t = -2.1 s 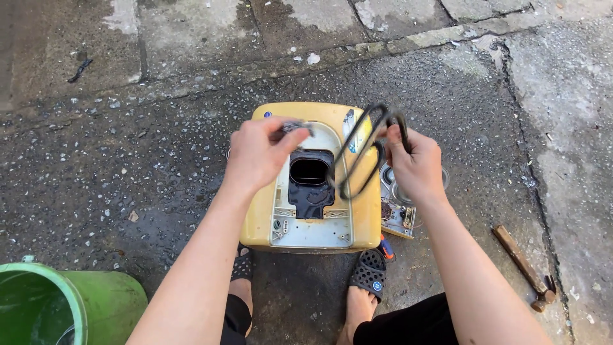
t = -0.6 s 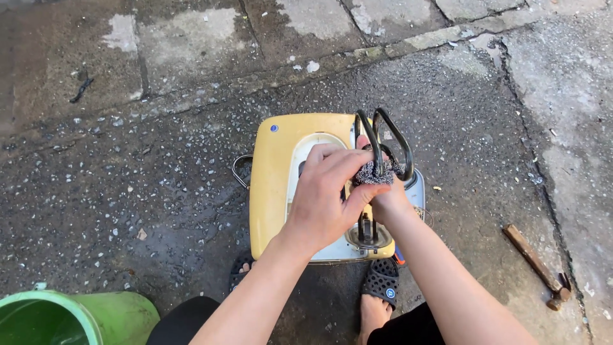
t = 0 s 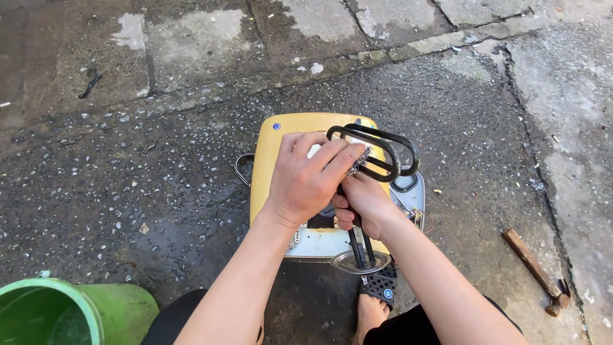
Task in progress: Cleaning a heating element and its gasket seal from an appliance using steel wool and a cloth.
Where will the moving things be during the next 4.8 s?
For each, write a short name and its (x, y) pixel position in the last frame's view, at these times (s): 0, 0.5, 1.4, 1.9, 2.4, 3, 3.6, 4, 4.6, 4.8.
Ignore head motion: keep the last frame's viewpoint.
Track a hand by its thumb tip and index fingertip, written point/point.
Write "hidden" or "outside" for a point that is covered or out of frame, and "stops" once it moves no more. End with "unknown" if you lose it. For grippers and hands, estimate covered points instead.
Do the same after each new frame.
black looped heating element with metal flange: (356, 182) (351, 181) (350, 164) (363, 150) (372, 140) (355, 172) (366, 147) (357, 158) (346, 155) (347, 156)
steel wool scrubber: (357, 160) (329, 145) (333, 152) (346, 144) (314, 147) (346, 163) (308, 147) (341, 152) (300, 133) (303, 134)
left hand: (350, 151)/(360, 146) (338, 150)/(325, 123) (332, 157)/(332, 142) (348, 156)/(343, 124) (325, 156)/(318, 138) (354, 162)/(345, 145) (315, 159)/(306, 145) (354, 156)/(340, 146) (301, 142)/(298, 133) (298, 143)/(301, 135)
right hand: (336, 175)/(333, 182) (324, 194)/(328, 185) (339, 193)/(357, 161) (374, 169)/(386, 157) (393, 173)/(405, 159) (358, 193)/(365, 182) (384, 183)/(391, 165) (363, 186)/(378, 177) (374, 175)/(378, 178) (354, 180)/(380, 186)

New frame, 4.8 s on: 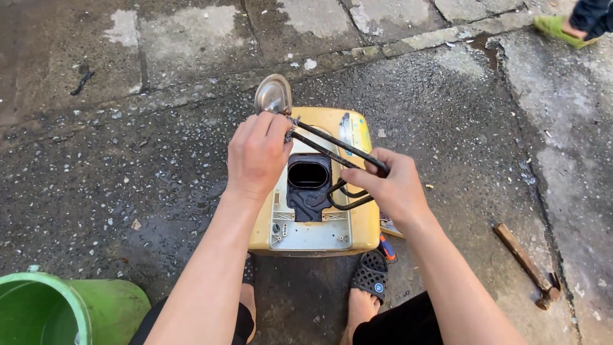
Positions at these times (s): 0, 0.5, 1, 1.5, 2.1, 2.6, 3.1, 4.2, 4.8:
black looped heating element with metal flange: (333, 149) (334, 159) (332, 168) (331, 170) (333, 185) (352, 155) (363, 162) (357, 155) (369, 143)
left hand: (286, 137)/(288, 129) (336, 151)/(339, 140) (335, 151)/(333, 151) (319, 148)/(319, 147) (302, 148)/(300, 148) (304, 142)/(302, 148) (330, 164)/(332, 165) (346, 168)/(350, 167) (261, 128)/(290, 111)
right hand: (340, 174)/(365, 180) (353, 190)/(371, 185) (353, 193)/(369, 189) (360, 194)/(370, 191) (361, 193)/(362, 200) (396, 122)/(402, 134) (377, 144)/(384, 144) (371, 152)/(381, 155) (385, 144)/(400, 141)

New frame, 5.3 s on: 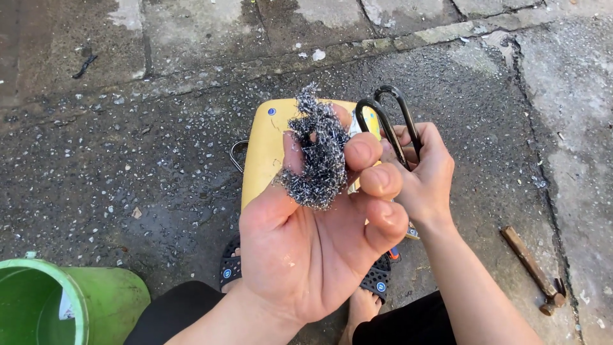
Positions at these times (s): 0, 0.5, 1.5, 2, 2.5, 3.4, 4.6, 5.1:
black looped heating element with metal flange: (389, 125) (385, 122) (371, 143) (372, 142) (343, 146) (326, 149) (340, 146) (338, 136)
steel wool scrubber: (316, 153) (318, 157) (253, 284) (238, 266) (303, 158) (308, 148) (328, 154) (319, 136)
left hand: (291, 136)/(339, 120) (289, 139)/(344, 121) (249, 300)/(260, 281) (234, 275)/(245, 256) (304, 148)/(295, 154) (307, 126)/(307, 133) (338, 157)/(329, 142) (324, 142)/(314, 130)
right hand: (382, 147)/(400, 146) (394, 150)/(397, 146) (386, 147)/(401, 145) (388, 148)/(401, 143) (356, 156)/(374, 160) (325, 176)/(351, 192) (330, 187)/(335, 174) (327, 181)/(347, 175)

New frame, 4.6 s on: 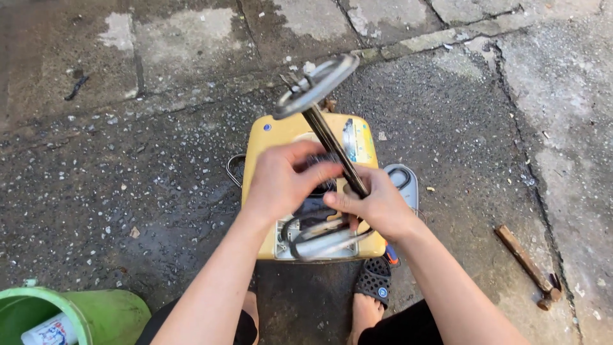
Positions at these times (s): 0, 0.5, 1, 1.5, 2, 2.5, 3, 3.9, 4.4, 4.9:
black looped heating element with metal flange: (335, 158) (333, 149) (314, 166) (325, 166) (327, 177) (348, 157) (337, 168) (377, 194) (403, 187) (399, 193)
steel wool scrubber: (324, 167) (315, 149) (289, 154) (305, 159) (294, 127) (302, 142) (284, 130) (346, 187) (350, 187) (345, 169)
left hand: (334, 170)/(324, 155) (320, 155)/(309, 143) (301, 152)/(288, 152) (314, 160)/(303, 157) (304, 139)/(285, 121) (299, 149)/(289, 146) (288, 133)/(291, 117) (331, 185)/(335, 175) (347, 192)/(350, 178) (343, 179)/(343, 170)
right hand: (327, 199)/(332, 185) (325, 193)/(343, 186) (322, 216)/(329, 207) (326, 217)/(335, 208) (330, 220)/(337, 211) (343, 203)/(351, 195) (360, 217)/(367, 203) (357, 186)/(370, 198) (382, 185)/(388, 192) (364, 208)/(369, 203)

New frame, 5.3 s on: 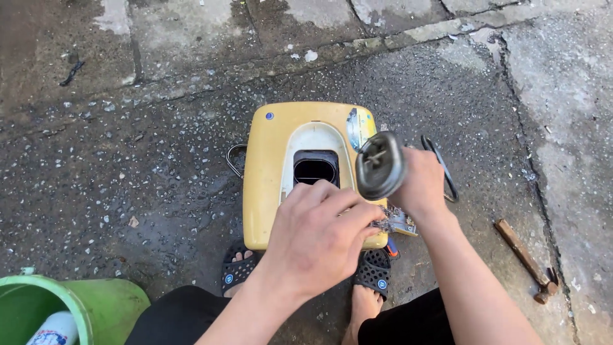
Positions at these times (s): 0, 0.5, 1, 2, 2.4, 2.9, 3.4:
black looped heating element with metal flange: (395, 170) (392, 169) (394, 165) (380, 168) (388, 154) (382, 159) (386, 152)
steel wool scrubber: (388, 222) (358, 151) (359, 156) (347, 138) (349, 154) (348, 152) (366, 173)
left hand: (371, 225)/(378, 212) (361, 162)/(353, 144) (372, 173)/(362, 163) (345, 148)/(343, 139) (348, 162)/(344, 151) (349, 167)/(344, 157) (363, 180)/(357, 168)
right hand: (389, 174)/(393, 169) (364, 165)/(373, 166) (371, 162)/(381, 168) (358, 188)/(374, 149) (358, 159)/(372, 139) (366, 157)/(372, 159) (377, 146)/(381, 158)

